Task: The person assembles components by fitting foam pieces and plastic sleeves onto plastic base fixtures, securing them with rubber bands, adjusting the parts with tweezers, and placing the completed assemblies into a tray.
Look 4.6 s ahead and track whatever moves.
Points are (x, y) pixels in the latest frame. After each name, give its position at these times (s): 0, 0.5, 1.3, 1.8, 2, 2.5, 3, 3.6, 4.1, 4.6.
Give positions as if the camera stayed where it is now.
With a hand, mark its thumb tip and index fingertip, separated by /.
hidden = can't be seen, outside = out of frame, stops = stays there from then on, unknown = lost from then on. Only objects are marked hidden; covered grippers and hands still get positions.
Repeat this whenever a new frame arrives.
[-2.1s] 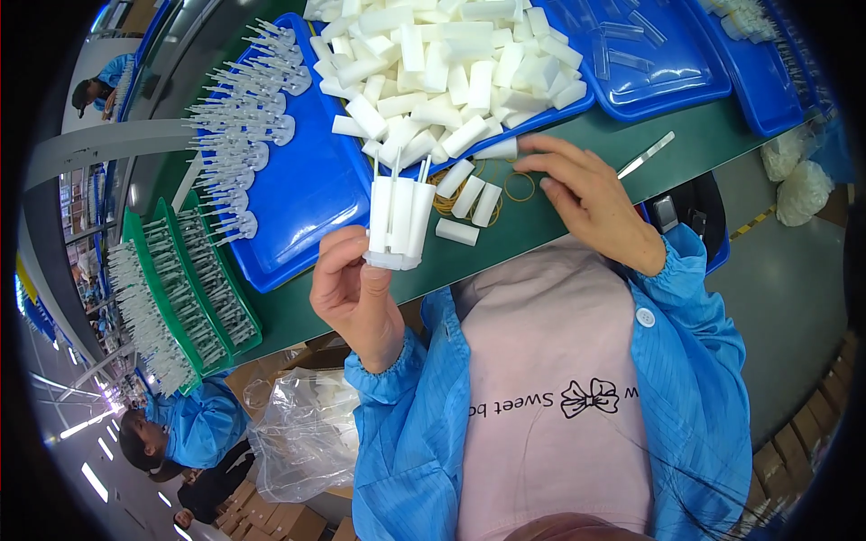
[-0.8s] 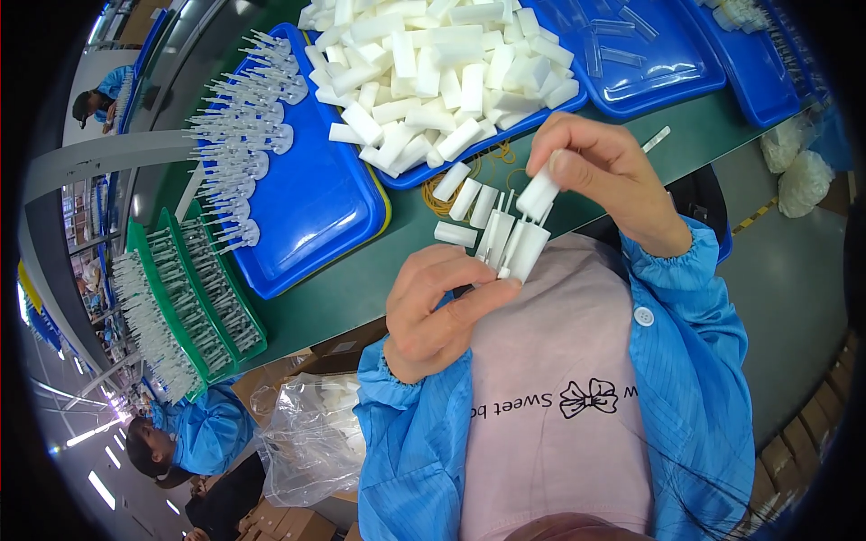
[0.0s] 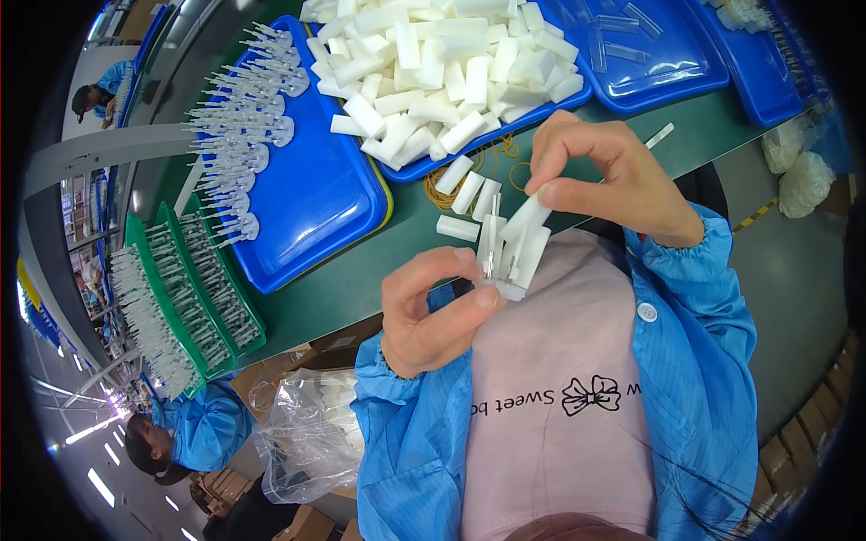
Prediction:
white pronged base fixture with foam: (507, 264) (503, 261) (413, 217) (515, 237) (514, 235) (525, 250) (529, 246) (509, 212) (508, 219) (510, 219)
white foam piece: (526, 218) (516, 250) hidden hidden hidden hidden hidden hidden hidden hidden
white foam piece: (486, 199) (486, 199) (485, 207) (534, 141) (529, 168) (531, 246) hidden hidden hidden hidden
clear plastic sleeve: (625, 53) (625, 53) (625, 53) (625, 53) (625, 53) (625, 53) (627, 83) (626, 133) (581, 208) (561, 199)
left hand: (497, 292)/(500, 296) (498, 292)/(484, 294) (398, 248)/(385, 231) (497, 286)/(521, 264) (501, 284)/(523, 261) (515, 290)/(503, 268) (535, 298)/(538, 204) (530, 242)/(490, 168) (529, 256)/(485, 182) (514, 256)/(476, 190)
right hand: (544, 201)/(553, 198) (533, 230)/(538, 225) (505, 211)/(493, 200) (536, 137)/(518, 109) (534, 159)/(516, 145) (539, 230)/(541, 213) (611, 100)/(606, 54) (650, 141)/(624, 81) (587, 199)/(628, 174) (569, 189)/(605, 174)

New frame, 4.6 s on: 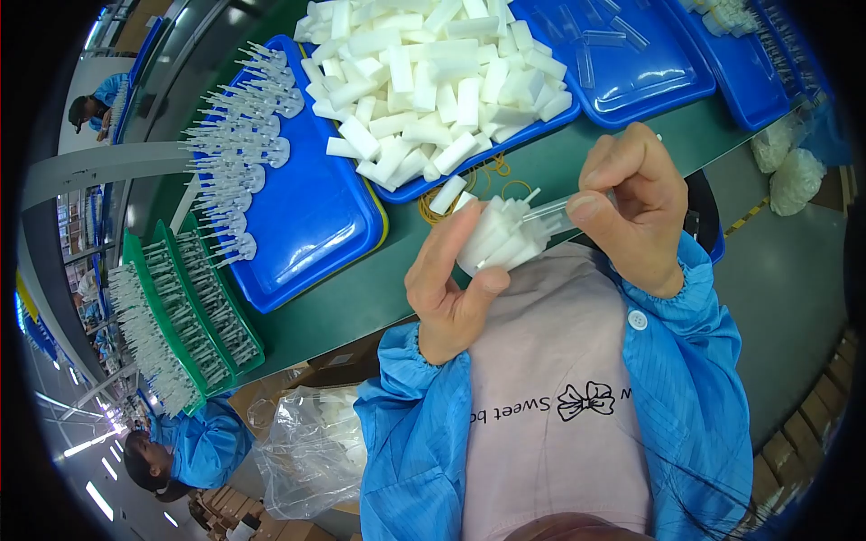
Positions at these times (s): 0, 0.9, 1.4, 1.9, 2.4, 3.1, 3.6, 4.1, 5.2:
white pronged base fixture with foam: (503, 237) (501, 242) (496, 227) (494, 231) (472, 216) (495, 219) (494, 217) (478, 201) (524, 218)
clear plastic sleeve: (552, 218) (535, 224) (521, 215) (529, 214) (519, 185) (516, 214) (507, 224) hidden hidden
clear plastic sleeve: (586, 66) (586, 66) (586, 66) (586, 66) (586, 66) (586, 66) (586, 66) (586, 66) (587, 150)
left hand: (508, 273)/(470, 209) (516, 279)/(491, 224) (492, 251)/(470, 208) (490, 269)/(437, 186) (487, 239)/(460, 200) (485, 269)/(450, 203) (489, 267)/(447, 206) (466, 244)/(429, 194) (525, 269)/(484, 206)
right hand: (560, 208)/(595, 191) (535, 196)/(570, 187) (528, 199)/(564, 196) (532, 187)/(561, 181) (533, 184)/(544, 182) (537, 233)/(555, 212) (535, 231)/(539, 202) (604, 63)/(601, 40) (568, 165)/(571, 107)

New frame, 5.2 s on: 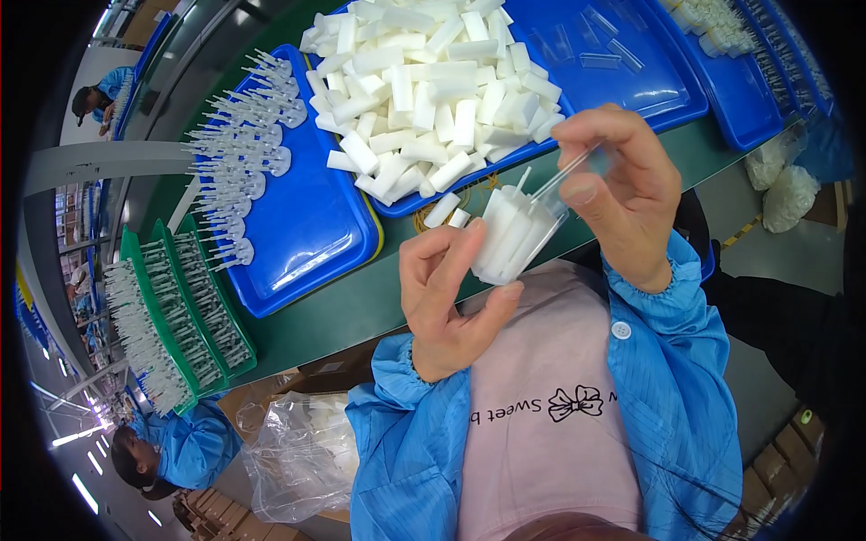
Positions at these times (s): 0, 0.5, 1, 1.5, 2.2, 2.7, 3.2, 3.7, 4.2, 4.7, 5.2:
white pronged base fixture with foam: (513, 237) (519, 248) (500, 239) (490, 217) (503, 233) (485, 202) (511, 217) (522, 220) (504, 204) (514, 225) (503, 210)
clear plastic sleeve: (572, 176) (575, 200) (559, 193) (554, 206) (529, 236) hidden hidden hidden hidden hidden hidden
clear plastic sleeve: (599, 61) (599, 61) (599, 61) (599, 61) (599, 61) (599, 61) (592, 162) (577, 169) (562, 170) (533, 232) hidden
left hand: (512, 285)/(475, 225) (528, 295)/(510, 240) (508, 292)/(442, 218) (454, 255)/(431, 187) (485, 290)/(454, 206) (465, 243)/(436, 175) (519, 265)/(464, 195) (524, 267)/(505, 211) (504, 255)/(454, 195) (505, 273)/(467, 210) (487, 257)/(449, 197)
right hand: (554, 190)/(560, 134) (548, 217)/(556, 157) (567, 218)/(538, 149) (571, 213)/(583, 177) (553, 260)/(559, 226) (607, 68)/(610, 55) (603, 154)/(599, 139) (579, 170)/(571, 149) (581, 170)/(562, 127) (555, 231)/(565, 211) (637, 53)/(634, 34)

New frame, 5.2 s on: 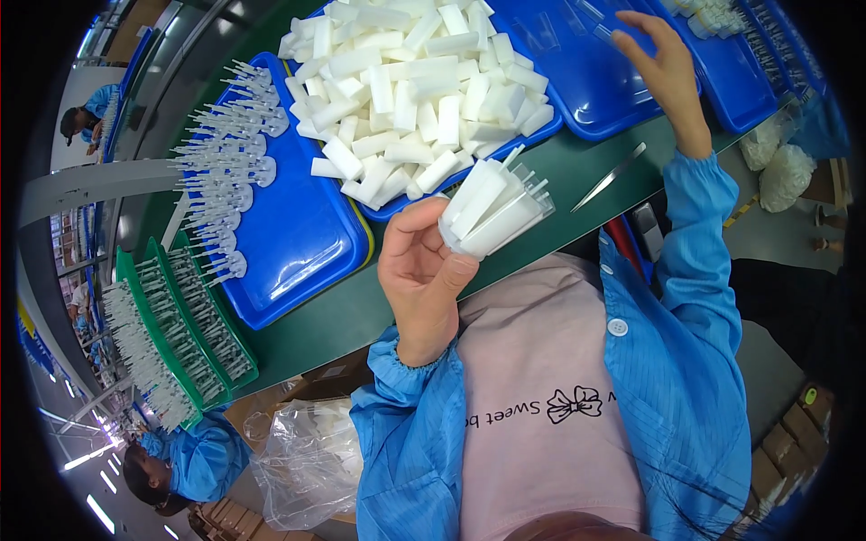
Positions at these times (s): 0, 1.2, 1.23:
white pronged base fixture with foam: (491, 210) (527, 229) (528, 228)
clear plastic sleeve: (610, 38) (600, 199) (606, 206)
left hand: (477, 259)/(435, 200) (516, 278)/(503, 218) (517, 278)/(506, 219)
right hand: (623, 36)/(618, 17) (616, 223)/(616, 170) (617, 229)/(620, 177)

